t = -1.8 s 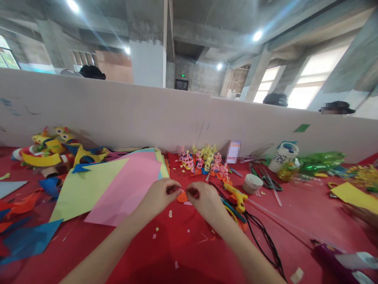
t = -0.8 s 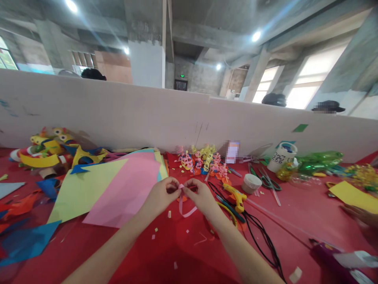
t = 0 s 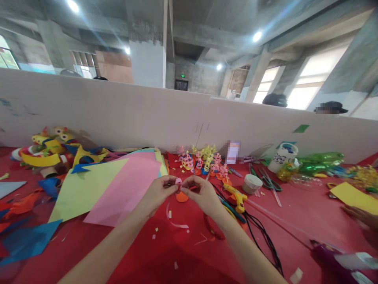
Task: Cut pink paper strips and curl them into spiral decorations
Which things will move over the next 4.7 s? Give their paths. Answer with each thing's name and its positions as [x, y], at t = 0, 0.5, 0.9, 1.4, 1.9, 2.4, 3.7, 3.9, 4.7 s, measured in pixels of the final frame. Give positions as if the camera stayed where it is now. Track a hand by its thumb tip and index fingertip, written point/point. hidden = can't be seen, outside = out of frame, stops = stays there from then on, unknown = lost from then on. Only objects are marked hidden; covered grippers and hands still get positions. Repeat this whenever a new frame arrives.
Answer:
pink paper strip: [168, 210] [169, 212] [168, 210] [170, 212] [155, 224] [154, 222] [159, 219] [163, 218] [154, 222]
left hand: [182, 186]/[182, 184] [186, 190]/[187, 187] [184, 187]/[187, 185] [185, 190]/[187, 185] [188, 197]/[187, 190] [187, 197]/[188, 199] [190, 186]/[185, 198] [189, 189]/[188, 198] [191, 194]/[188, 201]
right hand: [181, 189]/[183, 188] [183, 184]/[187, 184] [184, 190]/[189, 187] [187, 185]/[188, 189] [189, 194]/[190, 197] [189, 193]/[191, 196] [189, 187]/[190, 191] stops

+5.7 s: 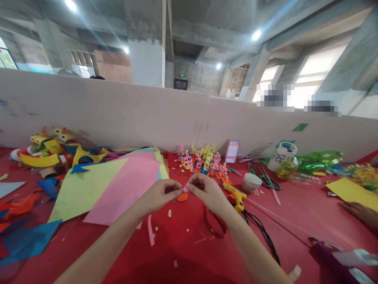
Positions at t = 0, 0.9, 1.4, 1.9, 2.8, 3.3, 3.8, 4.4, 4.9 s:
pink paper strip: [150, 220] [157, 219] [154, 218] [157, 218] [154, 219] [153, 219] [154, 219] [158, 214] [159, 214]
left hand: [187, 191]/[184, 197] [186, 190]/[186, 197] [188, 191]/[187, 197] [187, 190]/[185, 199] [187, 191]/[186, 187] [187, 192]/[184, 188] [185, 189]/[185, 191] stops

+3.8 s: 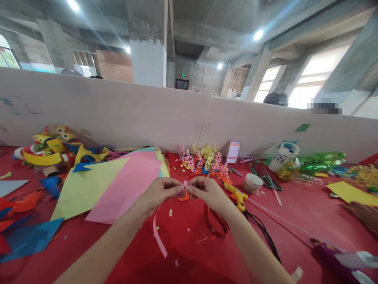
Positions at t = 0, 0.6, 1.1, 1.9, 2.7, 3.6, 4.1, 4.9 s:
pink paper strip: [155, 218] [159, 213] [160, 213] [158, 213] [168, 217] [172, 212] [189, 213] [192, 205]
left hand: [186, 188]/[186, 190] [184, 187]/[185, 191] [183, 188]/[184, 191] [185, 187]/[185, 188] [184, 183]/[184, 187] [180, 179]/[180, 182] [183, 183]/[183, 186] [184, 186]/[184, 188]
right hand: [185, 188]/[188, 191] [185, 188]/[187, 187] [186, 189]/[185, 189] [188, 185]/[187, 185] [182, 186]/[185, 193] [186, 188]/[183, 182] [188, 187]/[184, 185] [188, 186]/[187, 184]

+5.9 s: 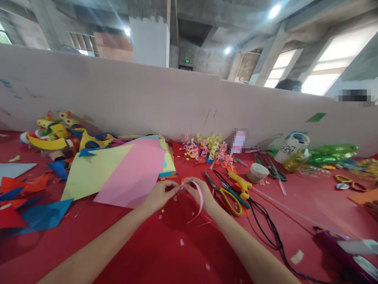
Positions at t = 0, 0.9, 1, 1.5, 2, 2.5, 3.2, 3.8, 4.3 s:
pink paper strip: [200, 193] [201, 205] [201, 205] [201, 204] [201, 206] [194, 215] [195, 214] [173, 200] [182, 191]

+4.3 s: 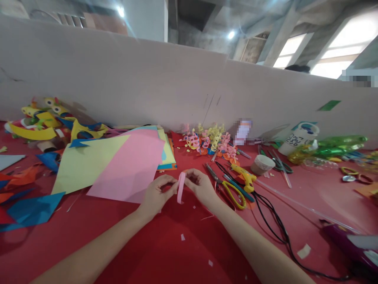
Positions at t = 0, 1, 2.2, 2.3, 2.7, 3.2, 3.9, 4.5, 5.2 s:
pink paper strip: [181, 184] [194, 181] [193, 188] [190, 184] [189, 185] [189, 188] [176, 190] stops

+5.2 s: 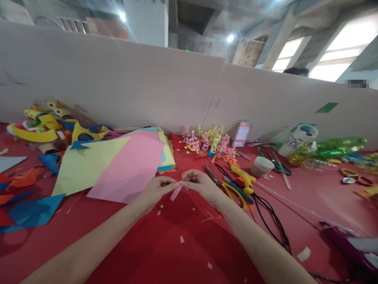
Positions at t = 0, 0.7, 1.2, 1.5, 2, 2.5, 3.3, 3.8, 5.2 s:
pink paper strip: [177, 191] [174, 189] [177, 191] [185, 184] [187, 183] [186, 184] [186, 188] [182, 172] [181, 181]

